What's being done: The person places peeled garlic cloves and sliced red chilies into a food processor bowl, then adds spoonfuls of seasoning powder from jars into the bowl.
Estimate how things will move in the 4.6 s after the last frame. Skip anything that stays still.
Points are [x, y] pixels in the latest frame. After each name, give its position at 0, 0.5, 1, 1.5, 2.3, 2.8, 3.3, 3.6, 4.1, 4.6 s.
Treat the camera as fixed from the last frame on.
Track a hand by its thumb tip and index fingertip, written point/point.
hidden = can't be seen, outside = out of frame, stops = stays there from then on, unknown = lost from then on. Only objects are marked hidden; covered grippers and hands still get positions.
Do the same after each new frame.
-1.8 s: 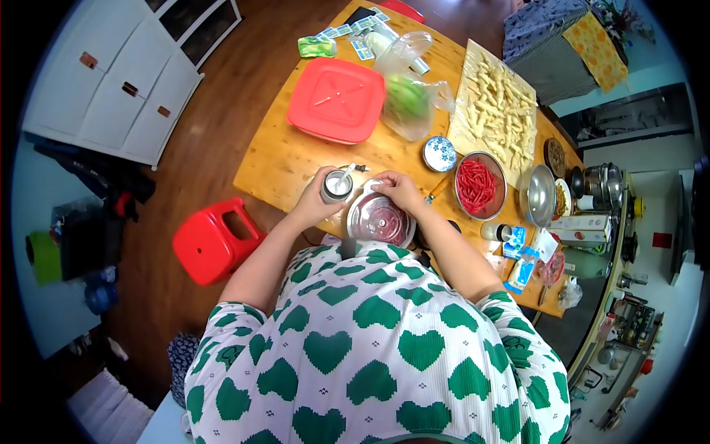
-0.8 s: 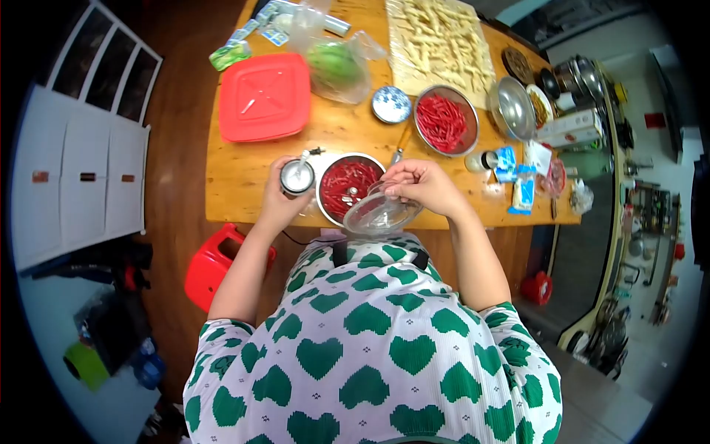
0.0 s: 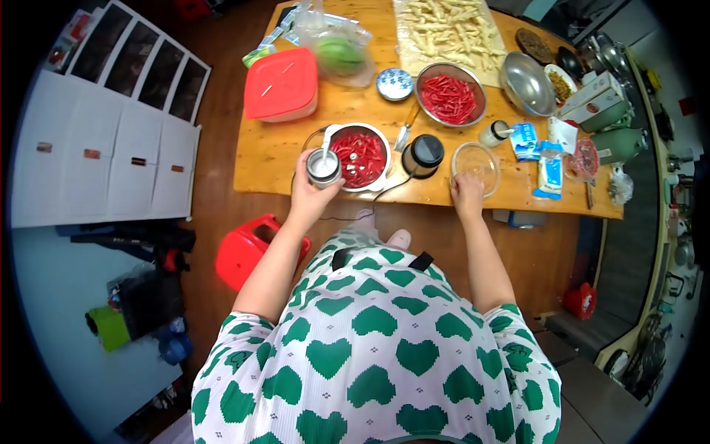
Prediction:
glass jar of white powder: [323, 168] [340, 179] [322, 165] [329, 154] [341, 154] [339, 149] [336, 149] [328, 145] [314, 136] [304, 139]
small white plastic spoon: [325, 149] [352, 169] [330, 165] [353, 153] [351, 149] [347, 152] [360, 151] [377, 144] [383, 136] [360, 128]
left hand: [342, 182]/[317, 150] [348, 194]/[338, 162] [320, 177]/[319, 147] [327, 169]/[324, 139] [340, 170]/[339, 138] [335, 162]/[336, 132] [335, 164]/[334, 133] [326, 158]/[322, 129] [316, 149]/[307, 121] [307, 153]/[296, 126]
right hand: [455, 184]/[456, 183] [356, 180]/[353, 160] [338, 170]/[336, 165] [376, 146]/[368, 148] [366, 152]/[365, 147] [356, 159]/[356, 156] [388, 144]/[378, 147] [412, 140]/[401, 142] [415, 132]/[406, 134] [388, 119]/[381, 123]

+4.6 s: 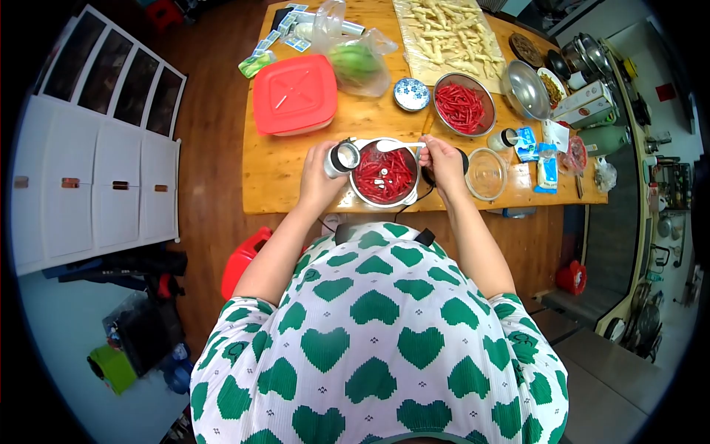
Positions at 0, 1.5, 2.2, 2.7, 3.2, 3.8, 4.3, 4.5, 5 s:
glass jar of white powder: [342, 159] [341, 164] [365, 170] [369, 172] [343, 165] [341, 164] [353, 163] [360, 162] [371, 137]
small white plastic spoon: [398, 145] [397, 148] [381, 175] [390, 171] [401, 171] [398, 142] [419, 154] [415, 152] [382, 132]
left hand: [345, 173]/[333, 145] [344, 179]/[335, 150] [364, 182]/[363, 153] [366, 186]/[367, 156] [339, 180]/[337, 151] [339, 180]/[335, 150] [351, 176]/[347, 147] [358, 177]/[354, 146] [388, 156]/[369, 124]
right hand: [428, 137]/[419, 140] [411, 144]/[409, 143] [392, 176]/[388, 173] [409, 161]/[398, 166] [429, 159]/[419, 164] [422, 135]/[415, 138] [436, 160]/[436, 155] [437, 159]/[435, 155] [447, 154]/[446, 134]

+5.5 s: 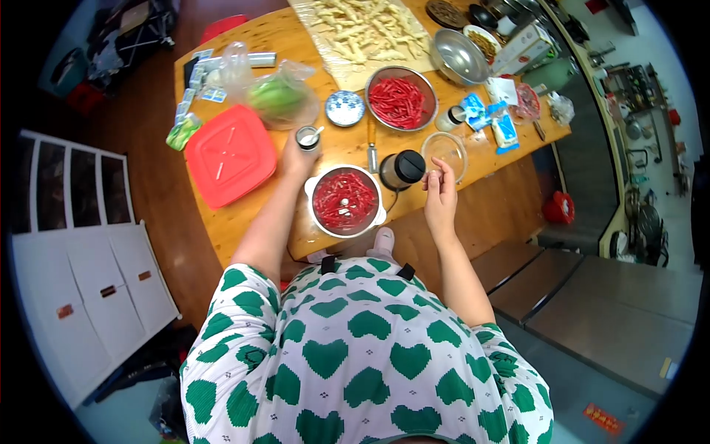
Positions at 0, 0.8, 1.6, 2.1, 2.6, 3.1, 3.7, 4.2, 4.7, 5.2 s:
glass jar of pale granules: [451, 119] [457, 117] [393, 207] [344, 228] [352, 220] [327, 215] [311, 208] [306, 210] [314, 208] [317, 209]
small white plastic spoon: [463, 113] [465, 113] [412, 197] [369, 239] [370, 215] [376, 199] [369, 180] [347, 199] [373, 183] [357, 204]
left hand: [321, 151]/[305, 131] [366, 190]/[363, 179] [401, 218]/[382, 184] [352, 240]/[338, 205] [344, 229]/[346, 199] [325, 223]/[321, 197] [314, 217]/[302, 192] [308, 221]/[296, 195] [317, 218]/[304, 193] [317, 219]/[308, 192]
right hand: [432, 173]/[431, 159] [442, 117]/[463, 112] [401, 204]/[395, 175] [373, 231]/[368, 222] [367, 201]/[367, 208] [397, 183]/[397, 190] [391, 165]/[394, 177] [368, 178]/[373, 188] [394, 172]/[398, 173] [381, 196]/[382, 191]

